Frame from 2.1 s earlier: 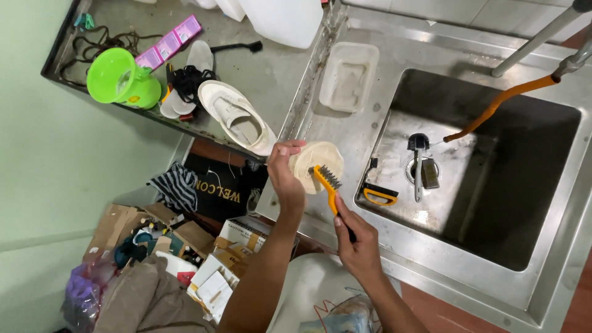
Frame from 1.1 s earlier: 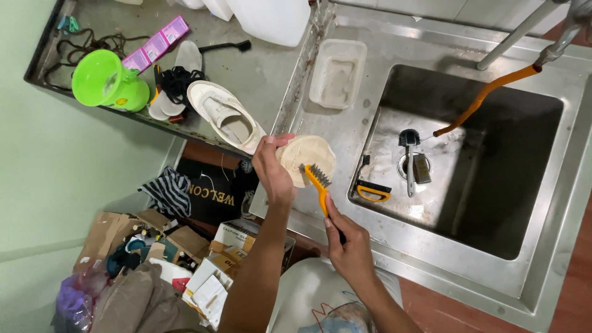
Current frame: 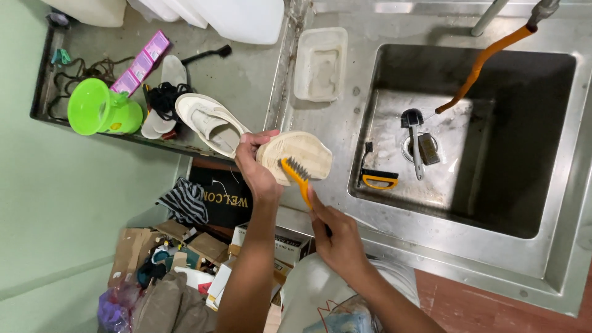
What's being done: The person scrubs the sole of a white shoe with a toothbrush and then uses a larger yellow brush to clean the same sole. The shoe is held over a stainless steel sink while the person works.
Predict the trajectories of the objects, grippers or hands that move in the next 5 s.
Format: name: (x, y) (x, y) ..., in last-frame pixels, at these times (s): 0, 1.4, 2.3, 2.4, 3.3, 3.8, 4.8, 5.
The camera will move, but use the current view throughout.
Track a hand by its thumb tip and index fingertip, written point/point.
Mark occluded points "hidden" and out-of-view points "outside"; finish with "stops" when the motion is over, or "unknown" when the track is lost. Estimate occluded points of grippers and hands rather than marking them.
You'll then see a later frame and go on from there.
white shoe with cream sole: (295, 157) (298, 153) (298, 147) (297, 146) (300, 147) (301, 144) (302, 145) (303, 151)
yellow wire brush with black grip: (305, 190) (307, 180) (309, 175) (309, 180) (318, 168) (317, 174) (314, 168) (314, 166)
left hand: (242, 139)/(268, 144) (248, 132)/(281, 136) (231, 127)/(277, 129) (231, 126)/(277, 128) (239, 122)/(289, 129) (237, 117)/(290, 124) (232, 115)/(282, 121) (235, 125)/(281, 131)
right hand: (315, 217)/(312, 188) (316, 206)/(314, 178) (319, 200)/(314, 175) (320, 207)/(313, 185) (331, 189)/(317, 170) (329, 200)/(319, 174) (327, 190)/(318, 164) (324, 182)/(315, 160)

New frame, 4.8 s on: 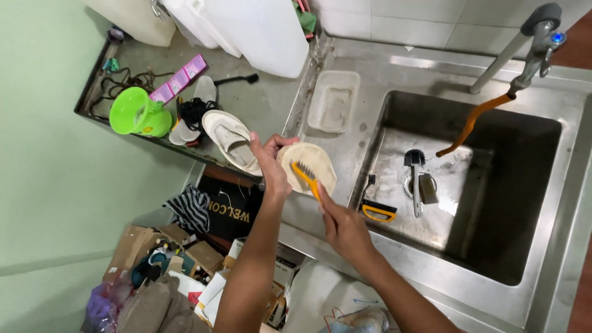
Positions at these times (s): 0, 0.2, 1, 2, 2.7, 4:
white shoe with cream sole: (307, 168) (307, 174) (303, 179) (301, 185) (304, 179) (307, 173)
yellow wire brush with black grip: (315, 190) (315, 188) (313, 193) (315, 206) (321, 188) (314, 188)
left hand: (250, 135)/(292, 146) (252, 143)/(290, 154) (245, 159)/(284, 165) (246, 165)/(268, 176) (270, 151)/(276, 164) (272, 141)/(279, 156)
right hand: (325, 211)/(319, 187) (323, 204)/(317, 183) (320, 214)/(314, 189) (320, 227)/(317, 206) (324, 203)/(322, 181) (320, 207)/(317, 183)

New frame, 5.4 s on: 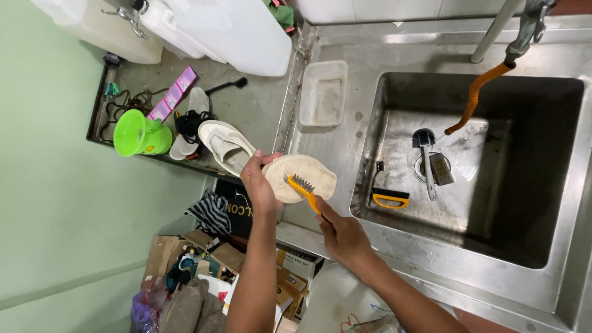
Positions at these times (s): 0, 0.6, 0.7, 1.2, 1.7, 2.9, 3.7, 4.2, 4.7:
yellow wire brush with black grip: (313, 202) (317, 191) (309, 205) (312, 213) (308, 214) (314, 200) (345, 208) (352, 210) (330, 200)
left hand: (261, 150)/(273, 164) (254, 156)/(269, 164) (253, 156)/(269, 166) (243, 161)/(272, 164) (229, 172)/(266, 168) (234, 171)/(274, 166) (257, 160)/(273, 171) (263, 136)/(266, 146) (272, 150)/(264, 151)
right hand: (319, 222)/(313, 200) (323, 208)/(321, 187) (316, 223)/(313, 200) (321, 235)/(316, 212) (318, 233)/(310, 213) (324, 220)/(320, 200) (353, 225)/(347, 209) (357, 224)/(356, 212) (334, 201)/(327, 211)

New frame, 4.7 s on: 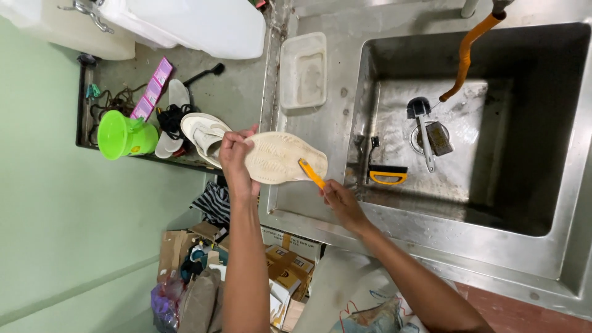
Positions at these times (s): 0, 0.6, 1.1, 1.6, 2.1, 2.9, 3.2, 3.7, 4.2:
white shoe with cream sole: (285, 158) (280, 165) (281, 169) stops
yellow wire brush with black grip: (321, 184) (324, 182) (324, 178) (322, 166) (325, 177) (299, 172) (308, 183) stops
left hand: (250, 140)/(242, 143) (250, 164)/(249, 157) (251, 173)/(251, 163) (246, 170)/(249, 158) (241, 170)/(244, 157) (240, 175)/(243, 163) (238, 178)/(240, 168) (246, 180)/(247, 169) (244, 178)/(246, 166)
right hand: (326, 185)/(319, 196) (320, 181)/(334, 200) (319, 176)/(334, 199) (317, 162)/(331, 186) (318, 175)/(332, 199) (292, 167)/(309, 190) (302, 183)/(322, 204) (306, 182)/(326, 204) (304, 176)/(316, 203)

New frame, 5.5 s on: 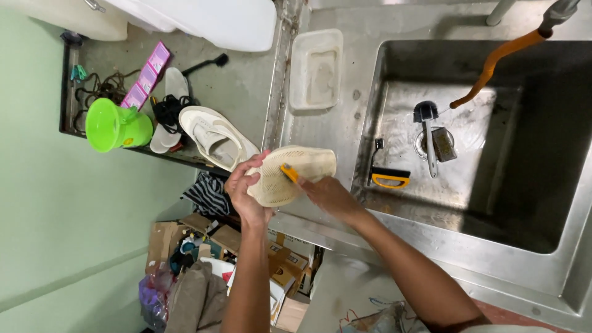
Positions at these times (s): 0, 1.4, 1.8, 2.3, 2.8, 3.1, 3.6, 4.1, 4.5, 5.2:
white shoe with cream sole: (290, 173) (289, 167) (288, 154) (290, 150) (296, 154) (292, 151) (289, 157) (284, 160) (286, 159) (287, 163)
yellow wire brush with black grip: (305, 185) (334, 178) (314, 151) (306, 149) (312, 133) (315, 133) (312, 141) (303, 152) (308, 135) (316, 147)
left hand: (257, 179)/(261, 167) (253, 157)/(262, 149) (263, 139)/(274, 134) (271, 131)/(285, 127) (282, 132)/(295, 126) (277, 131)/(289, 123) (274, 138)/(286, 131) (267, 144)/(278, 136) (260, 141)/(270, 135) (261, 143)/(271, 138)
right hand: (297, 175)/(313, 204) (330, 181)/(328, 174) (299, 167)/(302, 162) (294, 165)/(299, 162) (304, 155)/(306, 151) (305, 154)/(310, 150) (300, 167)/(306, 159) (292, 174)/(302, 168) (298, 157)/(304, 153) (312, 168)/(319, 164)

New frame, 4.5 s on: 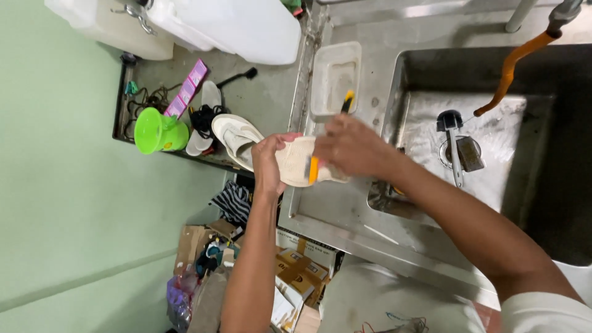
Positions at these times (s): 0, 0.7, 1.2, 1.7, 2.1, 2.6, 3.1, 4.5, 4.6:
white shoe with cream sole: (307, 161) (308, 164) (311, 170) (307, 175) (310, 178) (314, 178) stops
yellow wire brush with black grip: (328, 139) (336, 151) (352, 192) (343, 223) (355, 232) (344, 221) (338, 218) (349, 209) (351, 211)
left hand: (284, 143)/(293, 138) (285, 145)/(294, 141) (279, 159)/(287, 154) (264, 175)/(271, 170) (264, 184)/(270, 177) (270, 186)/(273, 177) (272, 189)/(276, 181) (280, 184)/(285, 177) (279, 185)/(283, 178)
right hand: (319, 160)/(324, 155) (332, 172)/(339, 167) (340, 204)/(343, 197) (339, 230)/(331, 208) (350, 233)/(340, 216) (344, 228)/(334, 218) (336, 228)/(329, 209) (352, 214)/(340, 191) (355, 218)/(342, 195)

